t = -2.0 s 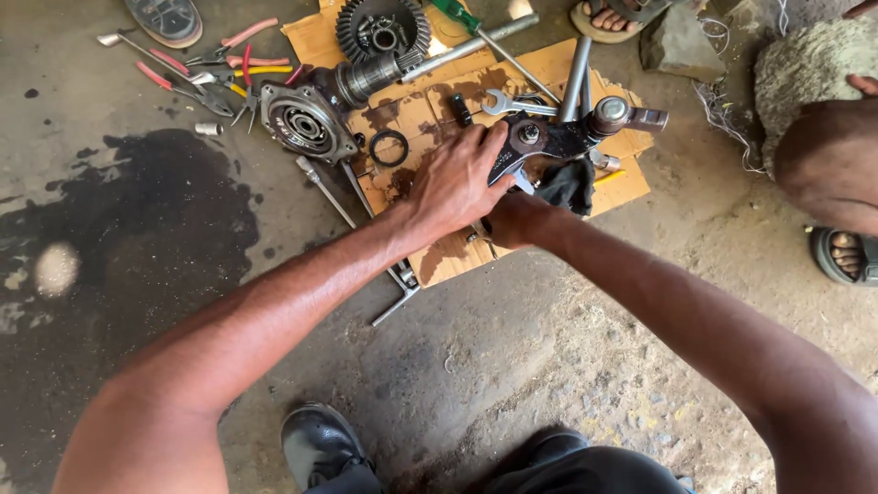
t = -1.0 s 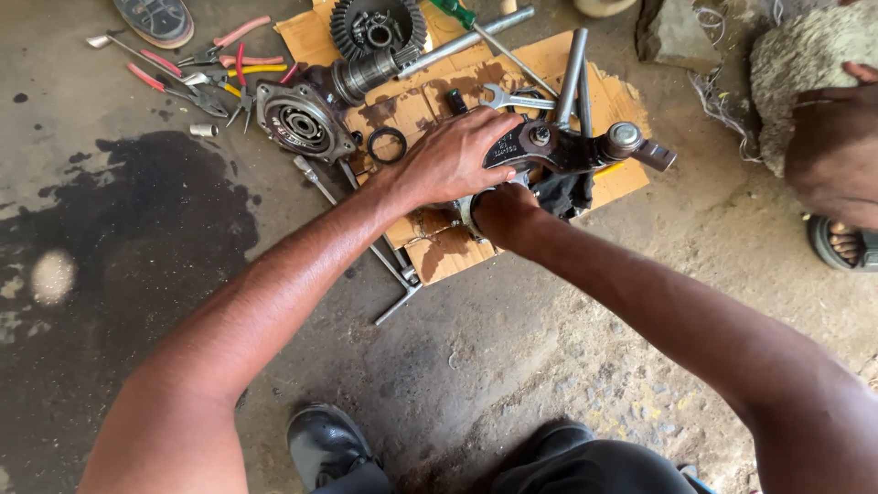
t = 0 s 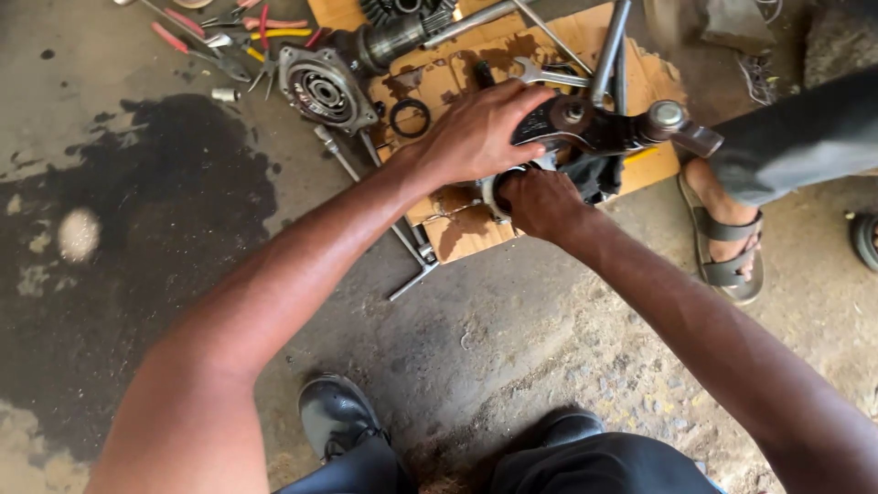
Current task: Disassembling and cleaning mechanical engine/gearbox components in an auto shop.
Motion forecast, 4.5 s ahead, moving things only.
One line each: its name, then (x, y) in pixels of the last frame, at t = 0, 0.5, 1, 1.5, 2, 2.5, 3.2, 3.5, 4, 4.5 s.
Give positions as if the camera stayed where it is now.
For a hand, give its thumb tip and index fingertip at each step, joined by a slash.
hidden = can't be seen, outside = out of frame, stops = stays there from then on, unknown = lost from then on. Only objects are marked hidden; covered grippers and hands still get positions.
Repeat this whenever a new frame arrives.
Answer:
dark steering knuckle assembly with bearing housing: (539, 129) (538, 132) (537, 129) (530, 129) (531, 134) (530, 129) (567, 117) (549, 96) stops
black rag: (595, 174) (595, 174) (595, 174) (595, 174) (595, 174) (595, 174) (617, 152) (594, 177) (586, 179) (511, 226)
left hand: (541, 156)/(546, 91) (543, 158)/(548, 92) (541, 156)/(545, 88) (535, 149)/(538, 87) (538, 149)/(548, 81) (541, 148)/(553, 82) (562, 143)/(585, 76) (571, 146)/(603, 91) (513, 229)/(530, 218) (506, 225)/(507, 222)
right hand: (512, 195)/(514, 197) (548, 196)/(530, 200) (554, 205)/(547, 207) (552, 212)/(527, 207) (537, 218)/(512, 207) (566, 230)/(533, 211) (667, 107)/(659, 97) (640, 164)/(617, 158) (625, 172)/(606, 169) (513, 242)/(521, 196)

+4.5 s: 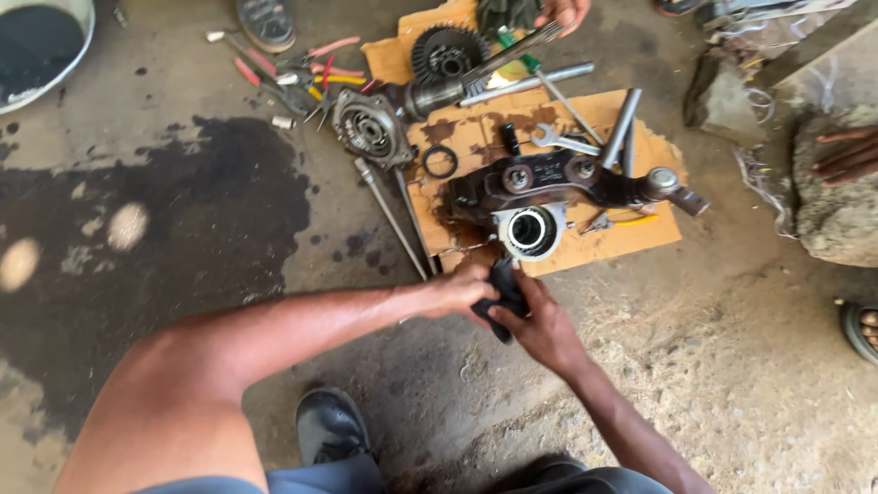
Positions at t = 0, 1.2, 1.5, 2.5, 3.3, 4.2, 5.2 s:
dark steering knuckle assembly with bearing housing: (540, 189) (576, 169) (582, 159) (491, 189) stops
black rag: (503, 296) (579, 225) stops
ball-peen hammer with metal handle: (628, 162) (628, 156) (631, 164) (650, 183) (640, 181) (629, 216) (617, 253)
long green-handled screwdriver: (551, 88) (551, 88) (551, 88) (551, 88) (551, 103) (572, 62) outside
left hand: (499, 294)/(501, 294) (600, 174)/(584, 146) (600, 178)/(585, 144) (577, 113)/(574, 100) (545, 120)/(559, 101) (554, 62)/(546, 71) outside
right hand: (501, 308)/(514, 269) (596, 172)/(624, 165) (599, 192)/(622, 191) (632, 167)/(632, 171) (619, 196)/(622, 195) (631, 192)/(624, 199) (593, 270)/(597, 269)

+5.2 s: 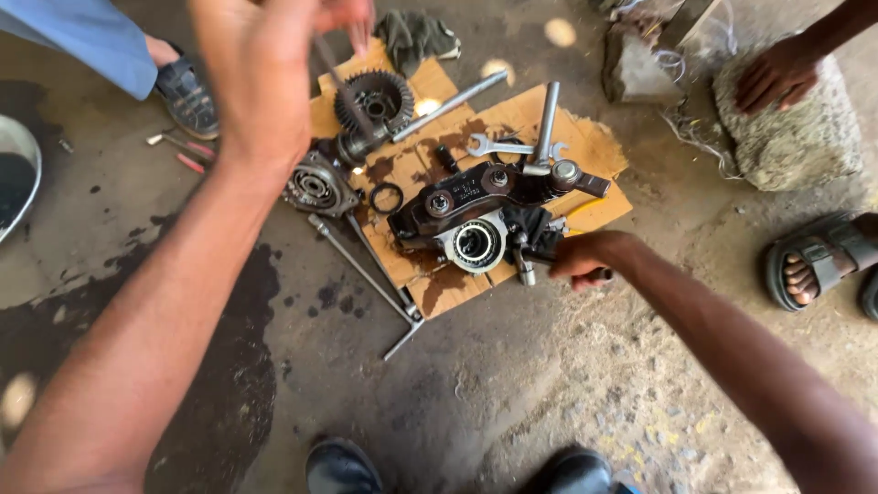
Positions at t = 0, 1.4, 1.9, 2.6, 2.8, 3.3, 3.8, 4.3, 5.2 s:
ball-peen hammer with metal handle: (560, 263) (617, 298) (617, 299) (687, 277) (672, 267) (619, 291) (672, 312) (662, 312) (698, 282)
long green-handled screwdriver: (322, 55) (373, 285) (359, 299) (406, 302) (380, 285) (411, 309) (426, 309) (413, 305) (422, 322)
left hand: outside (515, 202)/(509, 206) (475, 192)/(470, 204) (530, 209)/(527, 216) (506, 186)/(511, 195) (503, 200)/(495, 217) (511, 201)/(512, 220) (498, 196)/(508, 194) (535, 227)/(516, 222)
right hand: (554, 281)/(559, 279) (581, 303)/(592, 315) (574, 314)/(588, 301) (630, 285)/(645, 231) (599, 275)/(635, 199) (546, 309)/(559, 214) (576, 310)/(599, 162) (585, 322)/(598, 208) (630, 293)/(650, 177)

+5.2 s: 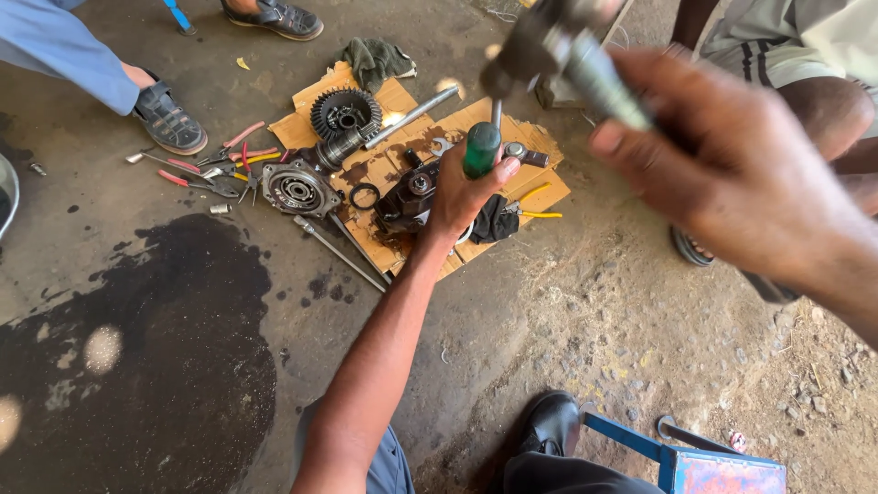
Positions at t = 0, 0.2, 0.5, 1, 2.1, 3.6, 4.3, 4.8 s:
ball-peen hammer with metal handle: (642, 134) (645, 132) (623, 158) (615, 138) (719, 153) (721, 306) (710, 319) (723, 351)
long green-handled screwdriver: (471, 173) (471, 174) (473, 174) (461, 169) (561, 220) (573, 255) stops
left hand: (513, 166)/(496, 168) (515, 161)/(498, 171) (517, 161)/(512, 158) (503, 154)/(484, 168) (610, 244)/(630, 215) (622, 273)/(645, 268) (629, 273)/(656, 264) (621, 281)/(644, 274)
right hand: (602, 146)/(603, 75) (604, 137)/(605, 59) (573, 179)/(573, 108) (574, 149)/(577, 69) (699, 128)/(686, 93) (721, 263)/(712, 272) (713, 276)/(704, 285) (746, 302)/(726, 311)

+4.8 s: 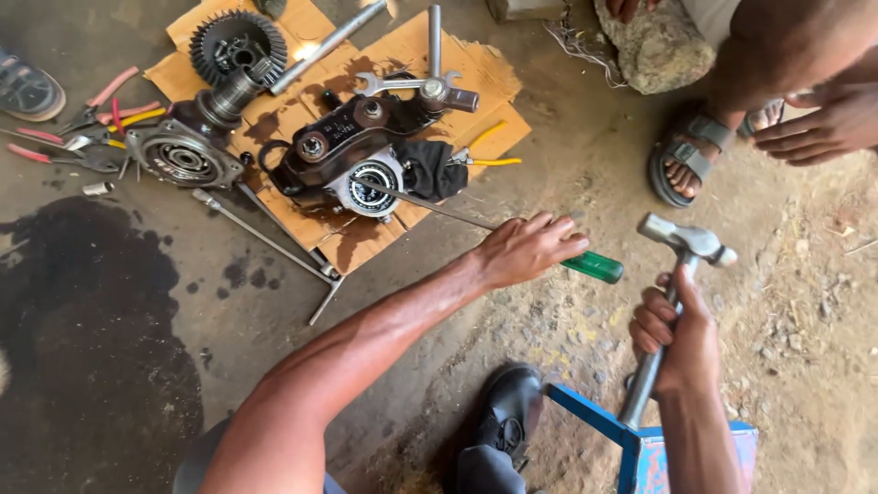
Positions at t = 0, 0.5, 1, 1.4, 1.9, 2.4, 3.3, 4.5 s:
dark steering knuckle assembly with bearing housing: (351, 144) (351, 144) (351, 144) (351, 144) (351, 144) (351, 144) (370, 152) (351, 144)
ball-peen hammer with metal handle: (658, 329) (657, 341) (507, 234) (411, 291) (369, 267) (379, 277) stops
long green-handled screwdriver: (497, 232) (505, 229) (383, 202) (252, 334) (259, 296) (252, 299) stops
left hand: (561, 247)/(585, 240) (566, 239)/(598, 234) (436, 199)/(419, 166) (323, 305)/(326, 294) (316, 311)/(318, 301) (302, 168)/(307, 158) (326, 122)/(323, 126) (312, 109)/(304, 105)
right hand: (689, 272)/(667, 283) (680, 300)/(656, 314) (484, 241)/(484, 240) (402, 304)/(408, 294) (375, 276)/(380, 268) (373, 248)/(364, 245) (396, 107)/(397, 108) (406, 59)/(394, 65)

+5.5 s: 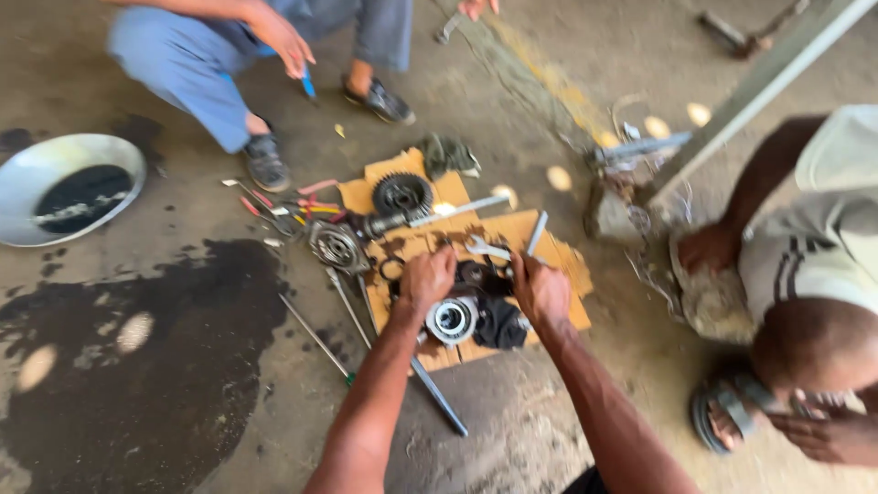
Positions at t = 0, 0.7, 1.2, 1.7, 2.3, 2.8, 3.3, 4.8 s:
right hand: (513, 256)/(520, 268) (509, 244)/(515, 255) (505, 261)/(503, 272) (504, 271)/(500, 272) (515, 178)/(525, 182) (530, 171)/(538, 176) (534, 205)/(529, 223) (548, 253)/(533, 255)

